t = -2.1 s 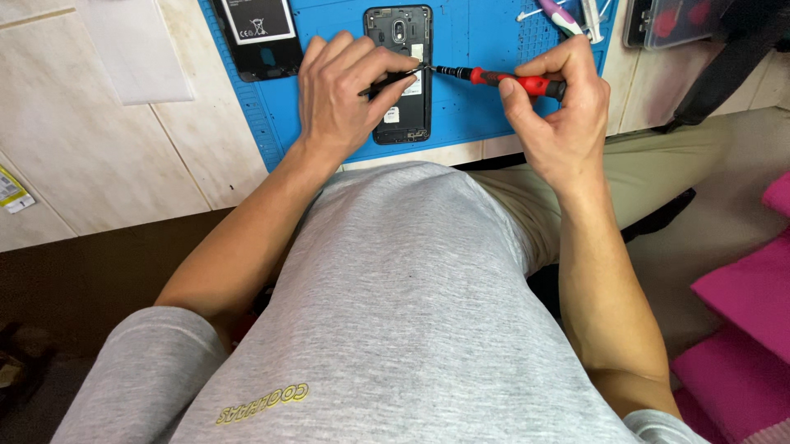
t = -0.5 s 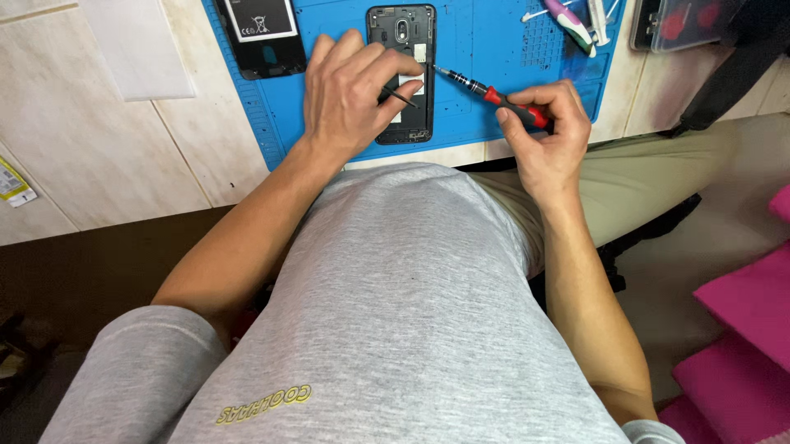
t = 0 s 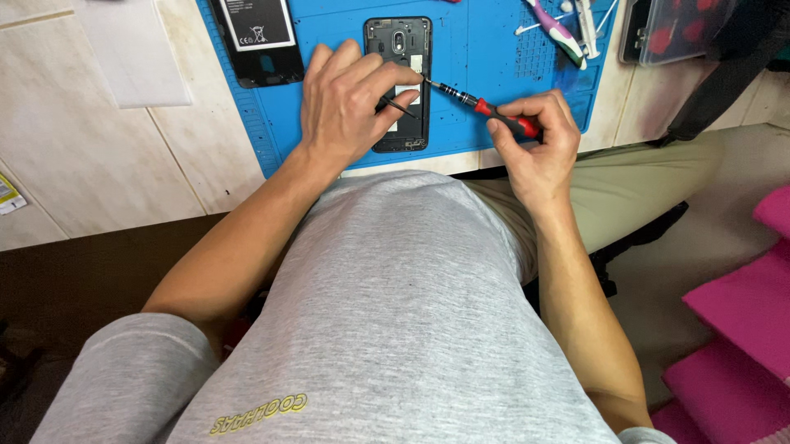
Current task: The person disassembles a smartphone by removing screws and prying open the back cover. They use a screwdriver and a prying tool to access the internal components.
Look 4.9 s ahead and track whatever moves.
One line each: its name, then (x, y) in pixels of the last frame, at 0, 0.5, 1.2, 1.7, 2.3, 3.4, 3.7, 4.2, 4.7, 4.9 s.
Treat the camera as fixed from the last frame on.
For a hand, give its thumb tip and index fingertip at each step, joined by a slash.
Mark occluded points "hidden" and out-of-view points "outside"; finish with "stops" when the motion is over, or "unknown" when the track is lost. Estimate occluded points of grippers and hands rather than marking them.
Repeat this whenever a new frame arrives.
red and black precision screwdriver: (485, 109) (484, 111) (483, 110) (482, 111) (512, 97) (484, 107) (484, 108) (482, 107) (471, 99) (461, 102)
black curved tweezers: (393, 104) (394, 104) (395, 104) (394, 110) (400, 119) stops
right hand: (495, 118)/(505, 114) (494, 119)/(503, 114) (492, 118)/(501, 113) (491, 119)/(498, 115) (520, 109)/(543, 100) (490, 117)/(505, 116) (490, 116)/(506, 117) (489, 115)/(504, 117) (472, 103)/(500, 105) (482, 115)/(483, 103)

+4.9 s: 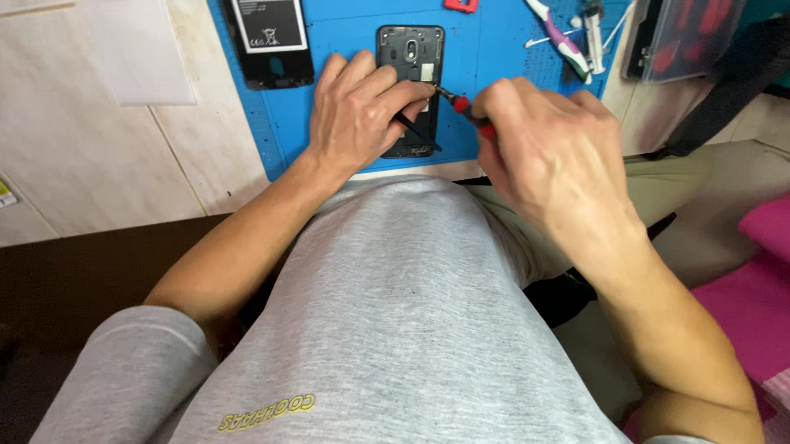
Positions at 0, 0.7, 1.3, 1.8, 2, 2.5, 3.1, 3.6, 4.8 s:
red and black precision screwdriver: (473, 113) (478, 102) (467, 112) (466, 88) (475, 93) (464, 97) (477, 95) (461, 99) (469, 100)
right hand: (492, 127)/(495, 116) (454, 104)/(506, 97) (459, 112)/(483, 109) (473, 89)/(485, 85) (473, 112)/(501, 82) (483, 108)/(491, 107) (458, 108)/(531, 99) (475, 115)/(488, 106) (478, 123)/(485, 81)

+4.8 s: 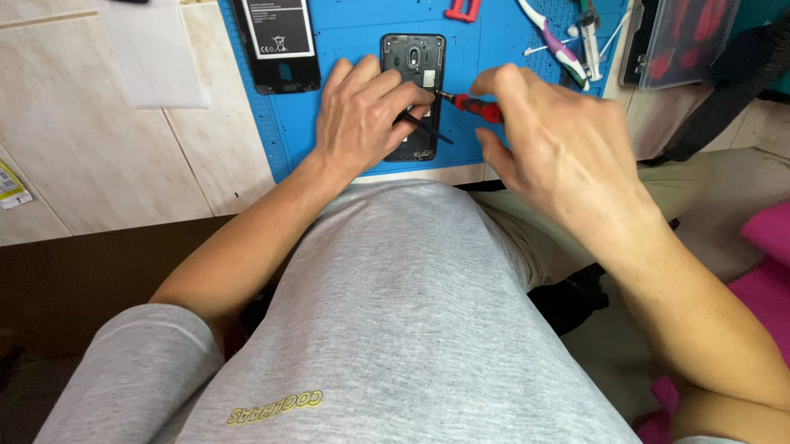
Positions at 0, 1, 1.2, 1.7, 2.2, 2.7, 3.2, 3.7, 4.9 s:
right hand: (484, 130)/(492, 89) (493, 119)/(498, 86) (498, 119)/(497, 102) (468, 109)/(533, 109) (492, 126)/(496, 119) (483, 128)/(493, 105) stops

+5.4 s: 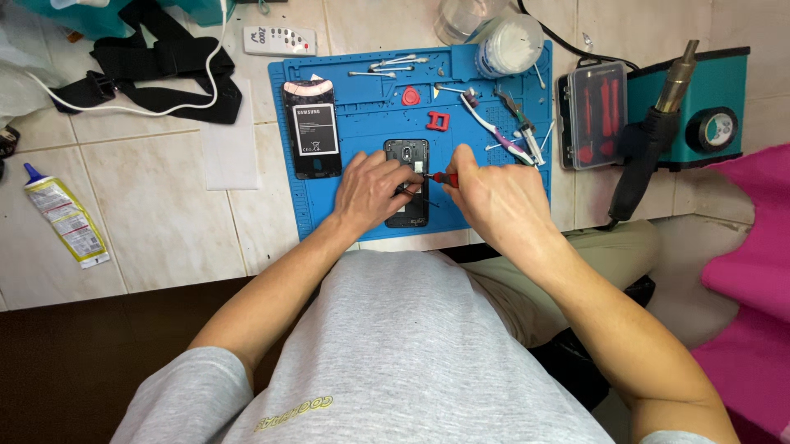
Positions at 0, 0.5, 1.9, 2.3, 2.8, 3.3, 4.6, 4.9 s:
red and black precision screwdriver: (448, 179) (446, 180) (474, 160) (481, 188) (475, 171) (452, 156) stops
black curved tweezers: (412, 195) (412, 195) (414, 195) (415, 196) (409, 189) (438, 215) (467, 165) (460, 161)
left hand: (419, 187)/(412, 184) (419, 187)/(413, 183) (421, 185)/(413, 183) (421, 185)/(415, 184) (423, 182)/(418, 181) (440, 214)/(433, 205) (398, 194)/(399, 191) (397, 190)/(398, 191)
right hand: (457, 192)/(462, 175) (453, 189)/(458, 178) (482, 175)/(488, 150) (476, 210)/(488, 205) (469, 199)/(484, 198) (433, 223)/(442, 212) (467, 171)/(475, 169) (457, 167)/(465, 167)

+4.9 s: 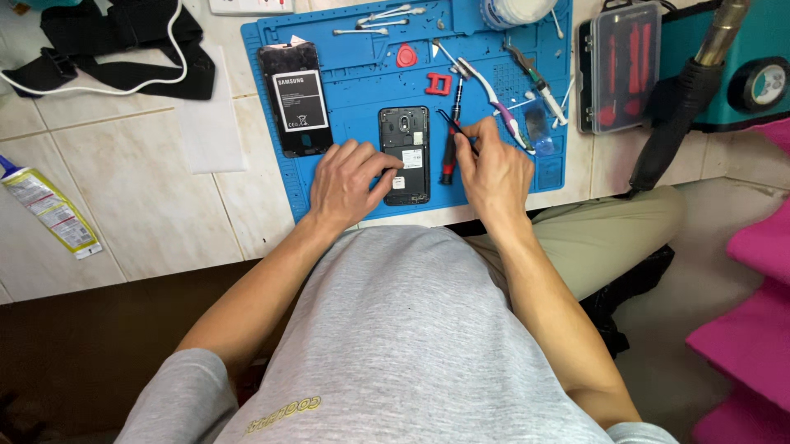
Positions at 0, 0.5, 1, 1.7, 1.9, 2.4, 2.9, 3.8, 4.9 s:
black curved tweezers: (463, 132) (461, 133) (463, 136) (462, 128) (464, 133) (462, 127) (463, 133) (436, 156) (462, 146)
left hand: (394, 168)/(395, 168) (395, 168)/(395, 168) (393, 167)/(396, 168) (394, 167)/(395, 168) (394, 166)/(394, 168) (393, 167)/(394, 168) (394, 167)/(394, 168) (411, 153)/(407, 138) (364, 125)/(362, 129)
right hand: (460, 138)/(469, 138) (459, 137)/(468, 139) (461, 139)/(470, 141) (459, 132)/(467, 131) (464, 137)/(471, 137) (460, 132)/(468, 132) (466, 138)/(471, 140) (442, 161)/(440, 160) (472, 153)/(468, 148)

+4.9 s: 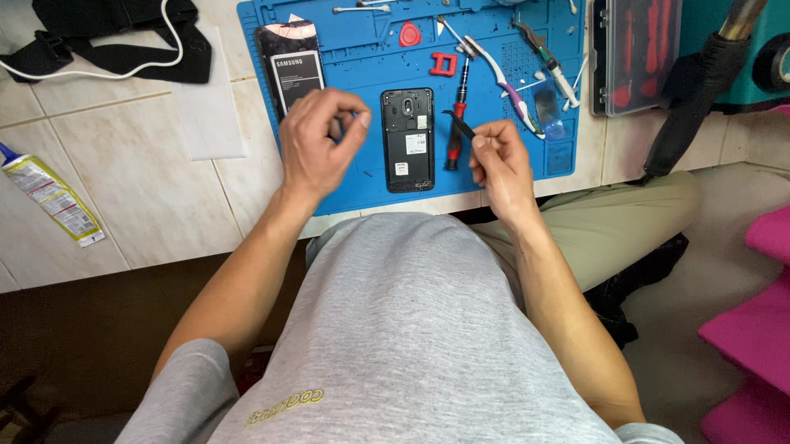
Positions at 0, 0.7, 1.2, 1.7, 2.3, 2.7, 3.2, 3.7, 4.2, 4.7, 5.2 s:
black curved tweezers: (468, 132) (487, 141) (466, 159) (468, 138) (477, 144) (457, 142) (447, 155) (452, 146) (451, 141) (455, 137) (451, 143)
left hand: (365, 110)/(363, 115) (384, 131)/(377, 130) (387, 140)/(381, 149) (399, 142)/(398, 144) (406, 151)/(406, 150) (405, 154)/(406, 151) (403, 154)/(402, 153) (403, 153)/(402, 153) (404, 153)/(402, 155) (397, 149)/(396, 152) (389, 146)/(388, 145)
right hand: (478, 139)/(474, 134) (499, 137)/(481, 130) (474, 150)/(459, 151) (481, 144)/(467, 127) (497, 132)/(485, 132) (467, 143)/(475, 137) (449, 157)/(457, 151) (456, 148)/(470, 141) (455, 142)/(468, 140) (459, 137)/(471, 135) (454, 147)/(465, 143)

